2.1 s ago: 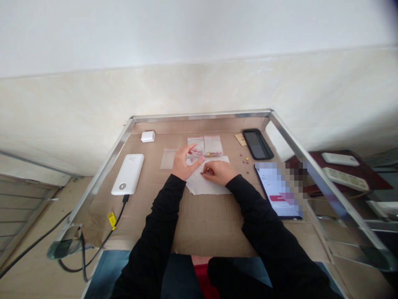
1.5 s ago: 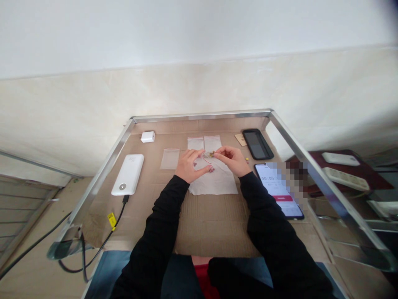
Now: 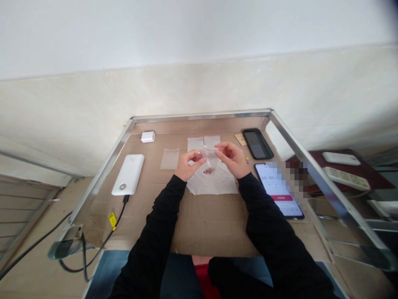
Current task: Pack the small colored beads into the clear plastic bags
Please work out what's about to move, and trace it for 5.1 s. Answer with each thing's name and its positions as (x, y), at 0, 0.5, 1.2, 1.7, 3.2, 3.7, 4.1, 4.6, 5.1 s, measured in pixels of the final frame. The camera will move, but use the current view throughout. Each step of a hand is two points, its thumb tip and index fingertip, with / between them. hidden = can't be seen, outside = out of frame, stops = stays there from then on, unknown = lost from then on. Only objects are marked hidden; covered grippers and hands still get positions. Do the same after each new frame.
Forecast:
clear plastic zip bag: (206, 157) (204, 159) (205, 162) (206, 164) (206, 166) (206, 166) (206, 166) (200, 161) (198, 144)
left hand: (206, 160)/(203, 157) (203, 157)/(201, 158) (202, 154)/(204, 157) (201, 153)/(205, 162) (205, 159)/(206, 171) (204, 158)/(205, 170) (206, 160)/(205, 168) (208, 163)/(208, 162) (194, 151)/(193, 151)
right hand: (217, 152)/(215, 148) (209, 160)/(210, 163) (212, 154)/(213, 160) (214, 152)/(214, 162) (207, 159)/(208, 163) (207, 159)/(208, 164) (207, 160)/(210, 166) (224, 145)/(224, 150) (225, 143)/(226, 139)

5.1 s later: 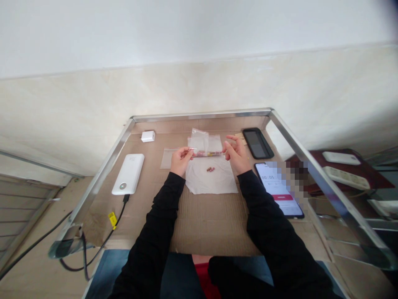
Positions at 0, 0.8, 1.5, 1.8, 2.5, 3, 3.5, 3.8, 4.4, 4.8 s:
clear plastic zip bag: (169, 159) (169, 159) (169, 159) (169, 159) (172, 159) (177, 160) (180, 156) (194, 160) (195, 164) (201, 163)
left hand: (194, 151)/(193, 150) (194, 151)/(193, 149) (191, 150)/(190, 149) (182, 151)/(175, 145) (177, 154)/(171, 147) (174, 152)/(172, 146) (172, 145)/(174, 144) (186, 151)/(187, 147) (196, 155)/(197, 151) (211, 171)/(205, 150)
right hand: (226, 142)/(226, 138) (221, 146)/(219, 145) (220, 146)/(217, 147) (220, 146)/(217, 148) (219, 147)/(217, 150) (218, 147)/(217, 151) (215, 150)/(212, 151) (208, 159)/(204, 153) (203, 166)/(203, 166) (208, 158)/(210, 162)

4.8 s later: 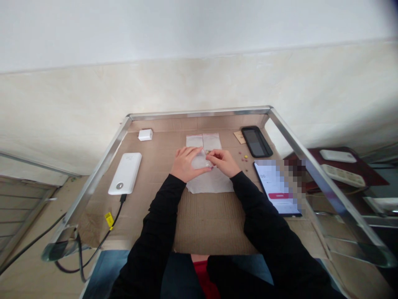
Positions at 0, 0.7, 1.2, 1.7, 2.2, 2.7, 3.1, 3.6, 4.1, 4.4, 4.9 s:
left hand: (210, 170)/(203, 149) (209, 170)/(203, 152) (209, 172)/(205, 156) stops
right hand: (206, 157)/(209, 161) (205, 158)/(208, 164) (213, 169)/(213, 167) (209, 165)/(209, 165) (212, 170)/(213, 168) (211, 169)/(213, 168) (209, 167)/(211, 166) (211, 168)/(213, 167) (210, 171)/(213, 170) (211, 170)/(213, 169) (208, 167)/(210, 168)

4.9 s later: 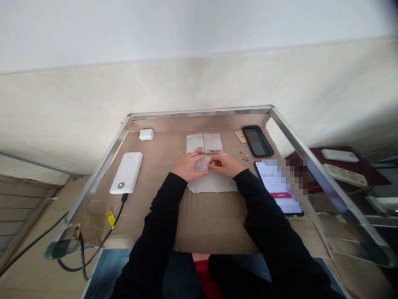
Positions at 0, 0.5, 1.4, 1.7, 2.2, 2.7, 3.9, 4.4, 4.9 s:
small reddish beads: (209, 165) (209, 166) (210, 166) (208, 165) hidden hidden (206, 169) (208, 173) (207, 173)
left hand: (209, 173)/(206, 157) (209, 173)/(205, 157) (209, 174)/(206, 157) (209, 174)/(205, 157) (209, 173)/(206, 156) (208, 164)/(202, 147) (203, 158)/(202, 158) (202, 154)/(204, 157) (199, 151)/(202, 160)
right hand: (209, 166)/(211, 167) (210, 166)/(211, 166) (212, 167)/(213, 166) (210, 166)/(212, 165) (207, 161)/(208, 167) (209, 159)/(210, 162) (207, 162)/(210, 166) (209, 158)/(214, 165) (213, 152)/(213, 160)

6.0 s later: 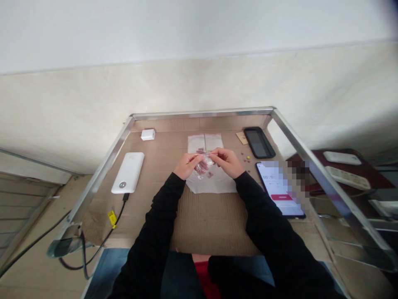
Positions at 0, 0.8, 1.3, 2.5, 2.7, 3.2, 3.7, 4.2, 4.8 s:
clear plastic zip bag: (205, 165) (206, 163) (207, 159) (195, 144) stops
small reddish beads: (210, 174) (210, 171) (211, 166) (200, 149) stops
left hand: (204, 156)/(206, 165) (202, 153)/(205, 159) (204, 158)/(206, 157) (192, 146)/(186, 140) (194, 147)/(187, 140) (195, 150)/(186, 139) (189, 148)/(187, 144) (187, 147)/(186, 145) (181, 144)/(181, 144)
right hand: (210, 156)/(210, 160) (211, 154)/(211, 158) (219, 148)/(215, 154) (219, 146)/(215, 147) (219, 146)/(215, 148) (220, 146)/(215, 148) (228, 141)/(224, 144) (228, 141)/(224, 144) (233, 139)/(230, 142)

